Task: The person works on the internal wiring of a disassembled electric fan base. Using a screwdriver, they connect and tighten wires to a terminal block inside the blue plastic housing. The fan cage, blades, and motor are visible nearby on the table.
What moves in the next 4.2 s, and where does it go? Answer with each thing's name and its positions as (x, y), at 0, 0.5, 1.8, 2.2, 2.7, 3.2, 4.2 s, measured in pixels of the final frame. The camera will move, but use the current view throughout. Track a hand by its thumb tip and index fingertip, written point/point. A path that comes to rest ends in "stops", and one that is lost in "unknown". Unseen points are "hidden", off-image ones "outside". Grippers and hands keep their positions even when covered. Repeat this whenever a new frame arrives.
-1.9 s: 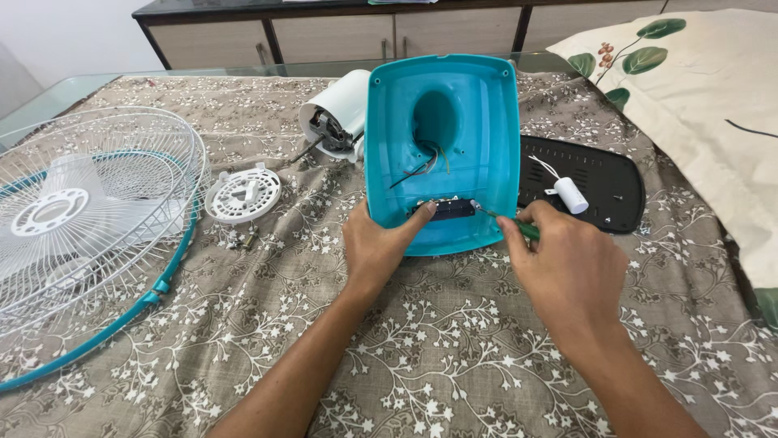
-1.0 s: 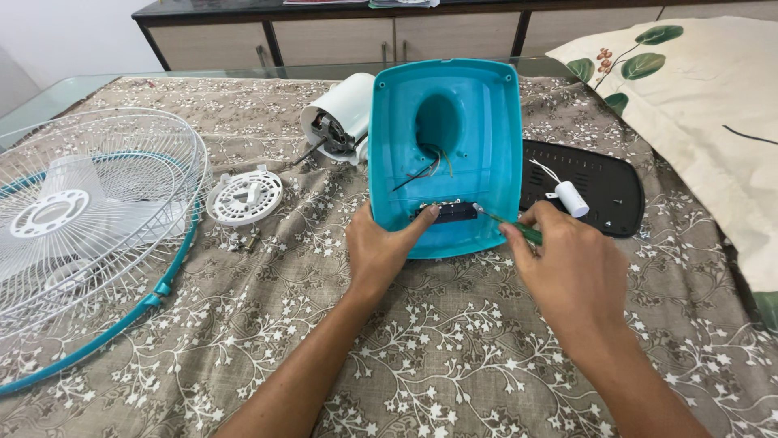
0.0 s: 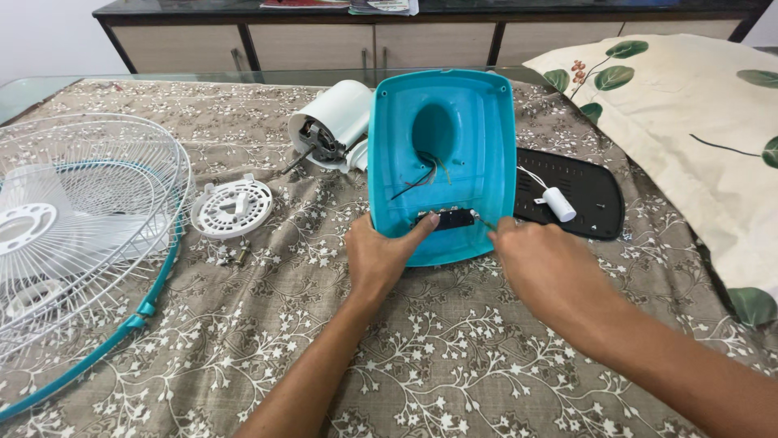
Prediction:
green-handled screwdriver: (501, 231) (504, 230) (547, 233) (642, 199) (623, 219) stops
left hand: (435, 221)/(414, 225) (437, 221)/(415, 222) (431, 217)/(413, 218) (427, 213)/(410, 216) (420, 218)/(405, 220) (418, 219)/(406, 220) (410, 216)/(400, 211)
right hand: (495, 242)/(518, 248) (495, 226)/(511, 244) (540, 241)/(541, 238) (624, 197)/(635, 192) (608, 232)/(606, 220) (614, 234)/(611, 225) (598, 234)/(601, 227)

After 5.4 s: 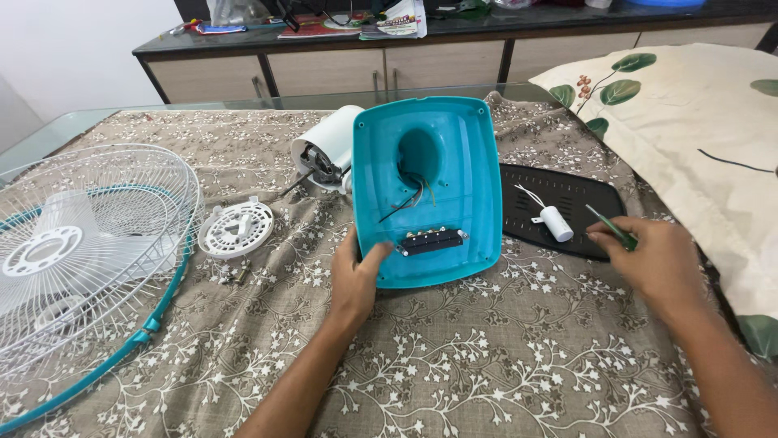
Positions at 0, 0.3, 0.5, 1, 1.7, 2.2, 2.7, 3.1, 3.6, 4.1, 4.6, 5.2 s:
green-handled screwdriver: (615, 230) (560, 245) (532, 251) (442, 249) (435, 250) (433, 245) (437, 246) (432, 250) (445, 258) (459, 265) (444, 263) (442, 261)
left hand: (387, 244)/(385, 226) (400, 254)/(390, 228) (399, 252)/(389, 229) (401, 251)/(393, 225) stops
right hand: (591, 240)/(594, 226) (532, 253)/(530, 235) (505, 255)/(497, 240) (416, 257)/(414, 245) (410, 253)/(409, 243) (412, 253)/(411, 241) (414, 248)/(413, 237) (409, 253)/(410, 240) (410, 254)/(418, 230) (457, 274)/(461, 264) (438, 268)/(440, 256) (439, 266)/(437, 256)

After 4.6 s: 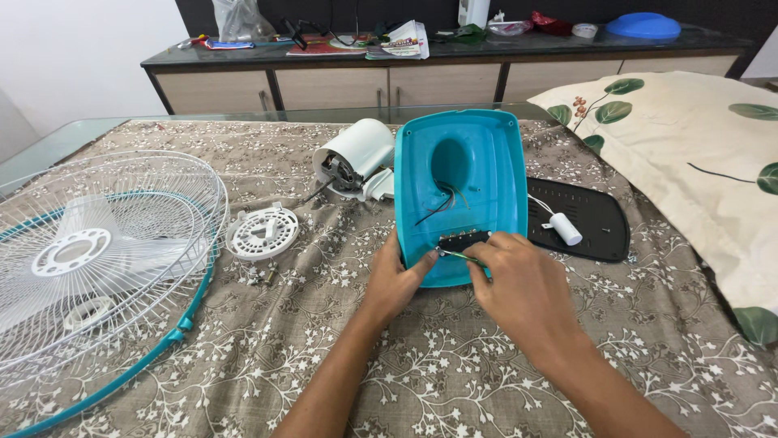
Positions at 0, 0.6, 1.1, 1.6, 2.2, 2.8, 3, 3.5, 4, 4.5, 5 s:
right hand: (470, 265)/(470, 254) (471, 263)/(468, 254) (469, 263)/(468, 254) (461, 265)/(471, 267) (461, 276)/(474, 253) (451, 258)/(476, 264) (449, 254)/(469, 257) (473, 268)/(476, 256) (456, 257)/(483, 280) (474, 270)/(478, 255) (457, 261)/(486, 274)

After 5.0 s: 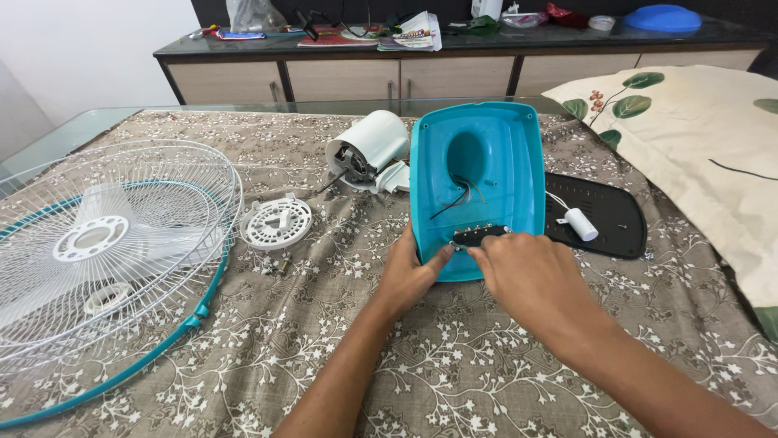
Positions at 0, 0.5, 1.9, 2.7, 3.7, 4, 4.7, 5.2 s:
green-handled screwdriver: (479, 253) (475, 254) (476, 255) (473, 252) (474, 254) (470, 252) (478, 261) (463, 257)
right hand: (472, 255)/(501, 269) (486, 266)/(481, 241) (465, 248)/(490, 271) (490, 265)/(480, 254) (495, 261)/(490, 254) (487, 270)/(485, 266) (465, 253)/(472, 262) (478, 270)/(480, 265)

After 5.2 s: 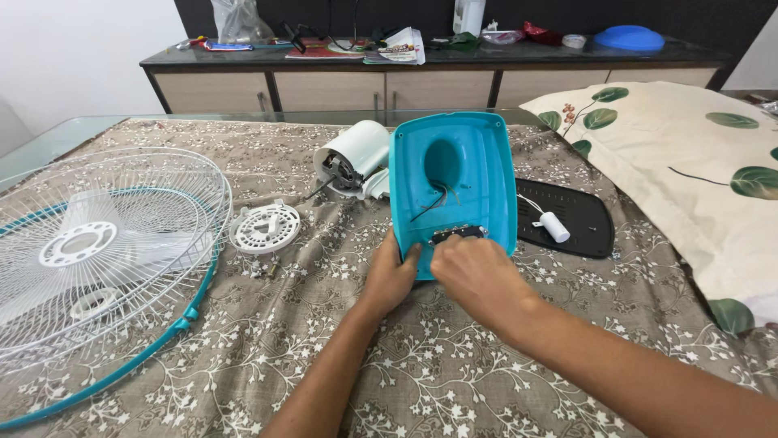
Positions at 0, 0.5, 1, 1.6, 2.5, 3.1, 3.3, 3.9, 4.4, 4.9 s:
green-handled screwdriver: (442, 252) (445, 251) (478, 268) (491, 320) stops
left hand: (417, 246)/(413, 228) (417, 248)/(412, 223) (415, 247)/(410, 225) (397, 237)/(398, 222) (436, 225)/(427, 220) (439, 226)/(427, 208) (437, 226)/(432, 211) (431, 222)/(425, 207) (452, 235)/(459, 221) (452, 231)/(455, 217)
right hand: (459, 267)/(460, 262) (445, 253)/(455, 262) (471, 272)/(478, 271) (471, 254)/(484, 253) (466, 229)/(464, 218) (470, 232)/(472, 221) (468, 237)/(470, 225) (469, 236)/(474, 225) (462, 247)/(461, 233) (466, 235)/(467, 218)

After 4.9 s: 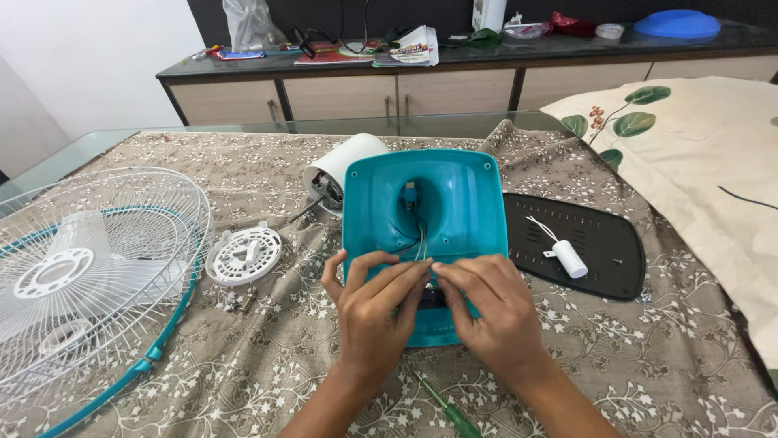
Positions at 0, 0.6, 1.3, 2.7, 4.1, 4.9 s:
left hand: (425, 280)/(428, 264) (436, 285)/(436, 258) (433, 289)/(426, 277) (423, 285)/(419, 285) stops
right hand: (442, 285)/(441, 268) (433, 287)/(441, 272) (442, 285)/(444, 271) (435, 291)/(442, 287) (438, 287)/(442, 274) (441, 289)/(441, 283)

